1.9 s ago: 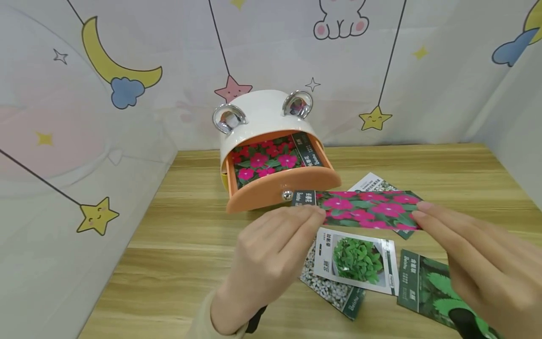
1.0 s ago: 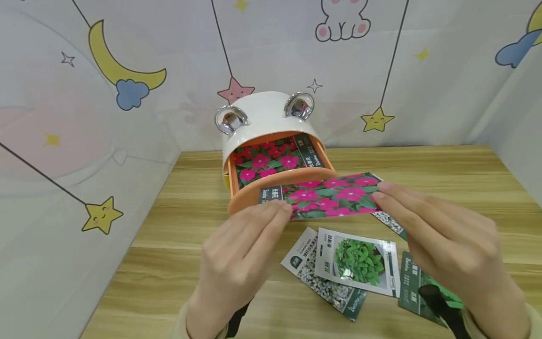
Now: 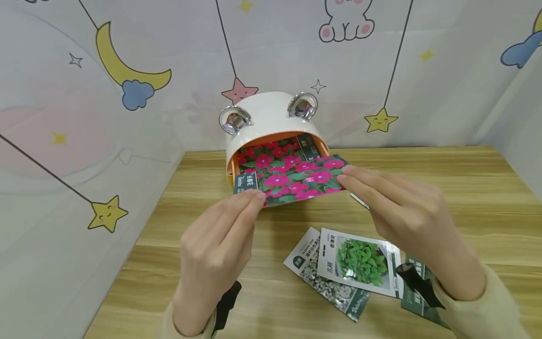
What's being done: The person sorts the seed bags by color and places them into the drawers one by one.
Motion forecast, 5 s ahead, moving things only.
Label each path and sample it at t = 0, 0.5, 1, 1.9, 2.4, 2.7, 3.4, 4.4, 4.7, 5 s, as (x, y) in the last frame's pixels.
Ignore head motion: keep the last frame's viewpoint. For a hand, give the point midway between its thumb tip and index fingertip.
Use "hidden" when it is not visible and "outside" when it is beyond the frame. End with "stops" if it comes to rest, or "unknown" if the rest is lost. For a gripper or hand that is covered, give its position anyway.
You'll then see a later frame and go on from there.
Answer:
pink flower seed packet: (293, 182) (285, 168) (283, 162) (280, 155) stops
left hand: (253, 197) (249, 185) (241, 174) (242, 170) (242, 171) (242, 172) (226, 166) (225, 151) stops
right hand: (348, 181) (332, 167) (316, 158) (311, 156) (313, 155) (316, 156) (323, 161) (297, 195) (281, 202) (279, 201)

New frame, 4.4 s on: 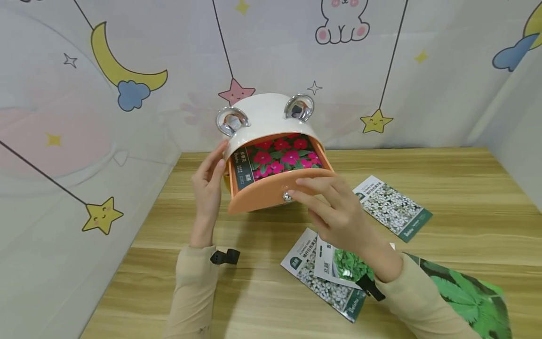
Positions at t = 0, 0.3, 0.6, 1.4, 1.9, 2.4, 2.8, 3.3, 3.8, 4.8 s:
orange drawer: (285, 187) (285, 188) (284, 188) (284, 184) (283, 180) (281, 175) (280, 171) (278, 166) (277, 162) (275, 155)
right hand: (294, 196) (278, 203) (276, 202) (275, 196) (274, 192) (273, 185) (272, 178) (271, 173) (270, 168) (267, 158)

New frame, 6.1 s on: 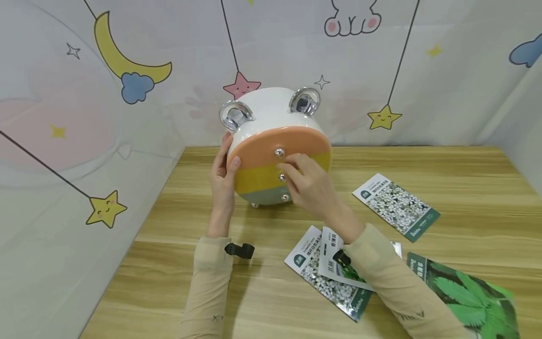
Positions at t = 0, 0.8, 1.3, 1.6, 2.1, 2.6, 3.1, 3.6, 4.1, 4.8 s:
yellow drawer: (278, 175) (279, 174) (279, 174) (279, 175) (281, 177) (283, 180) (283, 181) (284, 183) (285, 186) (287, 190)
right hand: (276, 169) (274, 178) (274, 177) (274, 178) (276, 181) (277, 186) (279, 190) (281, 195) (283, 200) (286, 208)

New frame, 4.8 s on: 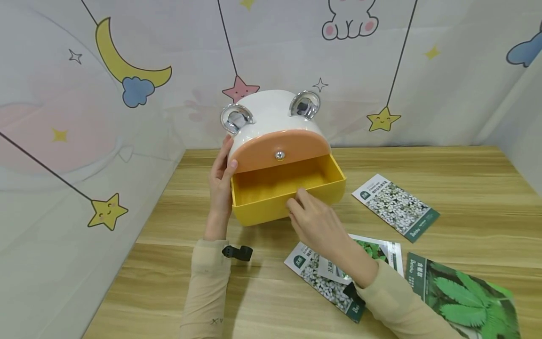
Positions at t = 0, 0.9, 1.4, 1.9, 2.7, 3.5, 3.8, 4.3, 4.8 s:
left hand: (230, 151) (230, 151) (230, 150) (230, 151) (223, 167) (221, 195) (225, 208) (262, 235) (321, 274)
right hand: (286, 209) (285, 220) (286, 223) (289, 227) (291, 232) (310, 255) (321, 263) (342, 274) (354, 276)

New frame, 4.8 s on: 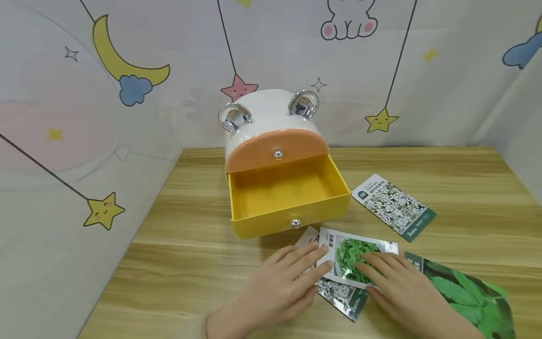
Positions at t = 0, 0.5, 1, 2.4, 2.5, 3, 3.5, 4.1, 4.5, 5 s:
white seed packet with green herb picture: (357, 260) (357, 260) (357, 260) (357, 260) (358, 260) (358, 257) (357, 264) (356, 272) (353, 273) (349, 274)
left hand: (319, 273) (337, 279) (340, 273) (343, 268) (343, 268) (345, 265) (341, 266) (330, 270) (327, 272) (317, 272)
right hand: (352, 275) (358, 271) (361, 273) (364, 276) (364, 276) (374, 274) (373, 276) (376, 281) (369, 295) (372, 287)

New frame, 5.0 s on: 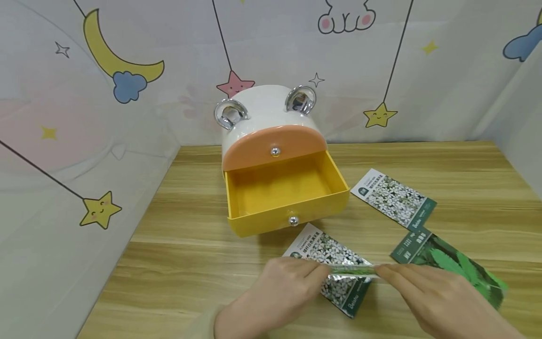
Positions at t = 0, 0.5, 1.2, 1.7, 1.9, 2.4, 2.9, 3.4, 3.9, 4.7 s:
white seed packet with green herb picture: (347, 272) (341, 263) (331, 245) (320, 234) (313, 228) (300, 212) (292, 202) (287, 198) (286, 197) (285, 192)
left hand: (315, 271) (301, 265) (292, 254) (278, 248) (272, 244) (263, 229) (255, 219) (252, 211) (255, 206) (258, 203)
right hand: (370, 285) (373, 272) (379, 254) (374, 243) (369, 238) (345, 214) (329, 202) (318, 198) (315, 192) (313, 186)

